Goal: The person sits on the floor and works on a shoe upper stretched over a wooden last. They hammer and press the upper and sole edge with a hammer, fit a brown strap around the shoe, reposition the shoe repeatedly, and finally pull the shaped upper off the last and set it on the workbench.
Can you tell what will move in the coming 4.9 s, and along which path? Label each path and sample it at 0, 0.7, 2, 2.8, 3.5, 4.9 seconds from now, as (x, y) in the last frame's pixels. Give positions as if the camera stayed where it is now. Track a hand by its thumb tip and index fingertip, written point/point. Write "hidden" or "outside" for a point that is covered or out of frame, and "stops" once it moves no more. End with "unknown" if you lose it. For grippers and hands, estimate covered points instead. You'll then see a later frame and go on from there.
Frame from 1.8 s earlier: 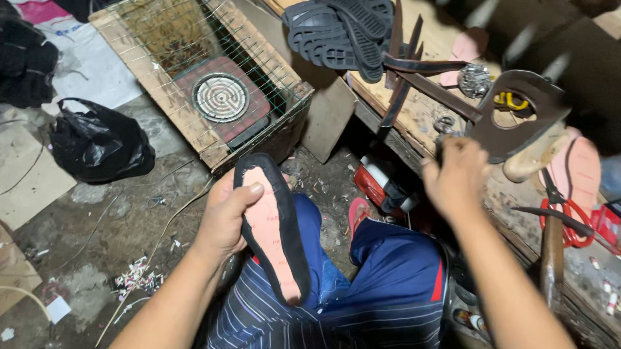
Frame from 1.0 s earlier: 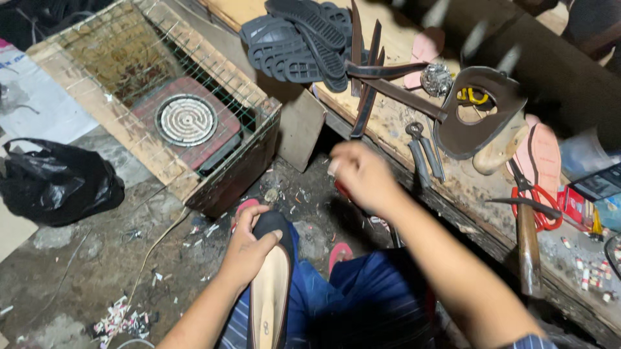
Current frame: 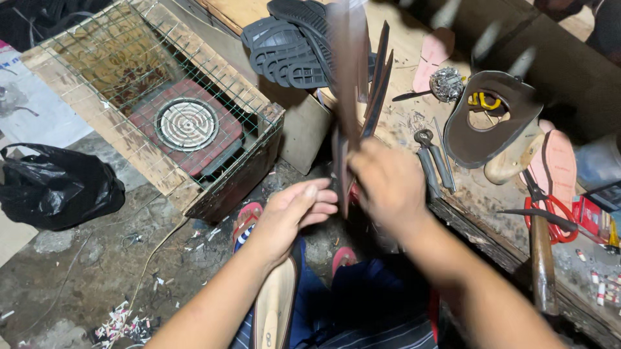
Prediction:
brown-edged black leather strap: (347, 102) (483, 192) (300, 248) (259, 270) (289, 275) (318, 284)
spare brown leather strap: (342, 160) (390, 100) stops
red-handled scissors: (543, 206) (543, 206) (543, 206) (543, 206) (543, 206) (354, 293)
wooden-handled hammer: (541, 252) (541, 252) (541, 252) (541, 252) (522, 229) (498, 230)
left hand: (313, 195)/(323, 186) (381, 154)/(380, 149) (231, 252)/(234, 261) (214, 272)/(218, 270) (236, 267)/(245, 263) (319, 267)/(330, 270)
right hand: (359, 174)/(357, 155) (458, 225)/(468, 216) (353, 242)/(350, 237) (311, 295)/(308, 295) (504, 239)/(527, 235) (356, 335)/(344, 297)

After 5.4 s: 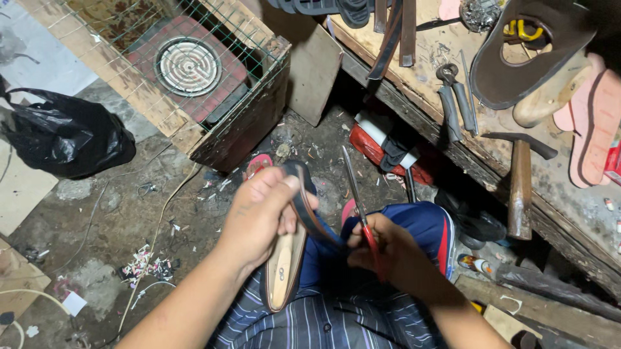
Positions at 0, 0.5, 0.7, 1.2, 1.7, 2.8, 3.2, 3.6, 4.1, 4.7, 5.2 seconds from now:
brown-edged black leather strap: (309, 213) (260, 163) (221, 171) (212, 184) (116, 173) (184, 80) (181, 74) (174, 73) (166, 71) (77, 138) (249, 236)
red-handled scissors: (363, 221) (344, 221) (346, 223) (331, 225) (453, 202) (561, 177) stops
left hand: (293, 181)/(298, 190) (314, 212)/(319, 211) (276, 178)/(280, 179) (275, 182)/(289, 188) (192, 164)/(197, 165) (164, 69)/(180, 71) (179, 66)/(174, 68) (161, 60)/(172, 62) (123, 60)/(147, 57) (45, 150)/(75, 140) (248, 233)/(261, 223)
right hand: (357, 253)/(356, 239) (337, 258)/(338, 242) (337, 247)/(331, 231) (330, 253)/(322, 233) (446, 202)/(453, 195) (407, 238)/(411, 236) (406, 237)/(410, 234) (403, 236)/(408, 232) (404, 237)/(409, 233) (405, 237)/(409, 234) (328, 243)/(323, 229)

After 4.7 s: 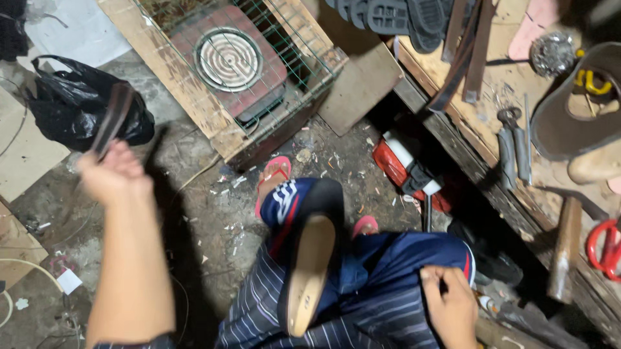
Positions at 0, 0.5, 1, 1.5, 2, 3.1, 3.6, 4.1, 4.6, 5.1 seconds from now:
black shoe on a wooden last: (311, 257) (311, 257) (311, 257) (311, 257) (330, 270) (364, 243) (355, 241) stops
brown-edged black leather strap: (110, 124) (278, 256) (300, 245) (321, 277) (330, 304) (373, 271) (365, 264) (366, 262) (365, 260) (369, 242)
left hand: (76, 132)/(108, 126) (281, 256)/(293, 245) (266, 242)/(281, 254) (291, 265)/(310, 265) (306, 277)/(333, 278) (366, 281)/(371, 220) (365, 278)/(364, 226) (365, 276)/(366, 227) (364, 277)/(366, 235) (368, 271)/(365, 241)
right hand: (426, 273)/(431, 270) (358, 275)/(352, 258) (345, 268)/(335, 263) (361, 286)/(346, 278) (366, 314)/(353, 314) (400, 254)/(400, 236) (376, 236)/(368, 227) (379, 237)/(374, 230) (386, 249)/(374, 234) (383, 255)/(371, 238)

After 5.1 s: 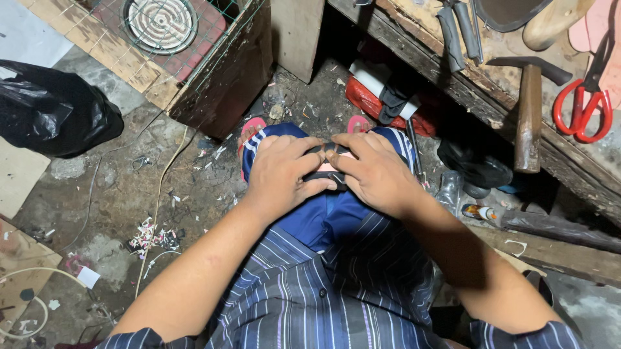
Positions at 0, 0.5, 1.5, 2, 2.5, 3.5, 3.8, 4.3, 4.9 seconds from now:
black shoe on a wooden last: (325, 167) (330, 168) (329, 170) (343, 166) (338, 166) (351, 171) (348, 165) (333, 194) (335, 164)
brown-edged black leather strap: (329, 160) (326, 158) (322, 164) (327, 165) (328, 162) (327, 169) (330, 166) (333, 200) (337, 170)
wooden-handled hammer: (530, 109) (530, 109) (530, 109) (529, 94) (395, 193) (416, 165) (563, 117) (576, 125) (576, 125)
left hand: (332, 188)/(322, 158) (321, 186)/(315, 177) (318, 179)/(315, 157) (313, 169)/(313, 158) (330, 185)/(317, 153) (327, 194)/(326, 150) (335, 195)/(333, 136) (322, 210)/(343, 175) (304, 169)/(323, 136)
right hand: (348, 171)/(332, 157) (351, 169)/(331, 157) (330, 180)/(330, 166) (496, 129)/(534, 98) (394, 223)/(409, 181) (416, 198)/(433, 167) (539, 153)/(576, 125) (383, 211)/(390, 164) (345, 245)/(334, 201)

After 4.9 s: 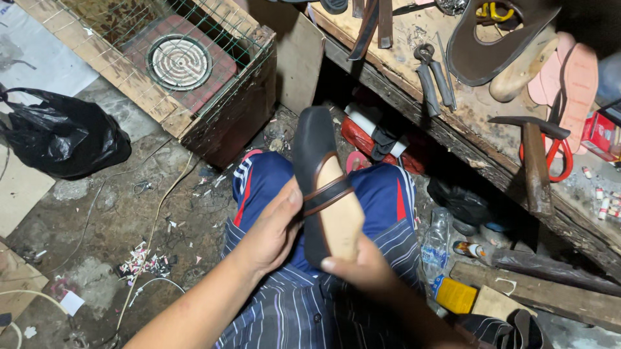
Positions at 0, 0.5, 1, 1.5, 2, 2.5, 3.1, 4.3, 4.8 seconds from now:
black shoe on a wooden last: (325, 189) (323, 208) (282, 214) (308, 229) (275, 208) (248, 225) (335, 191) outside hidden
brown-edged black leather strap: (327, 196) (328, 207) (282, 219) (304, 237) (280, 204) (250, 214) (355, 227) hidden hidden
left hand: (297, 192)/(315, 165) (274, 166)/(285, 150) (264, 174)/(293, 183) (300, 239)/(304, 204) (270, 244)/(274, 205) (250, 250)/(240, 220) (305, 262)/(292, 168) (271, 185)/(253, 158) (262, 152)/(245, 148)
right hand: (333, 268)/(325, 226) (369, 239)/(337, 239) (338, 259)/(328, 219) (337, 215)/(340, 197) (382, 225)/(384, 207) (364, 239)/(368, 223) (333, 261)/(380, 200) outside outside

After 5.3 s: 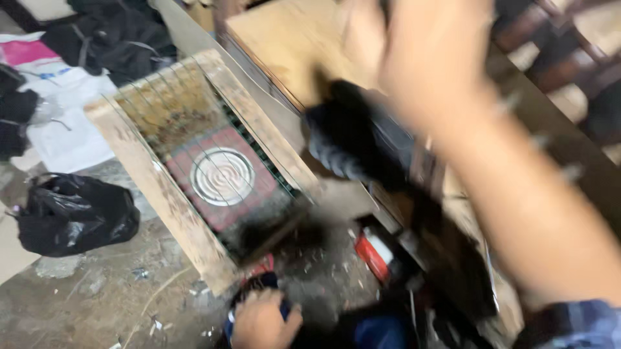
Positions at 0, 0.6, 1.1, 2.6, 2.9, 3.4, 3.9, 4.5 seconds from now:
bare wooden shoe last: (561, 286) (561, 286) (561, 268) (381, 335) (349, 342) outside outside outside
pink insole: (617, 329) (617, 329) (617, 329) (617, 329) (617, 329) (601, 309) outside outside
left hand: (298, 311)/(282, 295) (309, 318)/(290, 305) (316, 311)/(298, 294) outside outside/(328, 321) outside/(325, 337) outside/(316, 341) outside/(325, 339)
right hand: (361, 44)/outside (481, 338)/(489, 326) (564, 274)/(549, 274) outside outside (580, 331)/outside outside outside

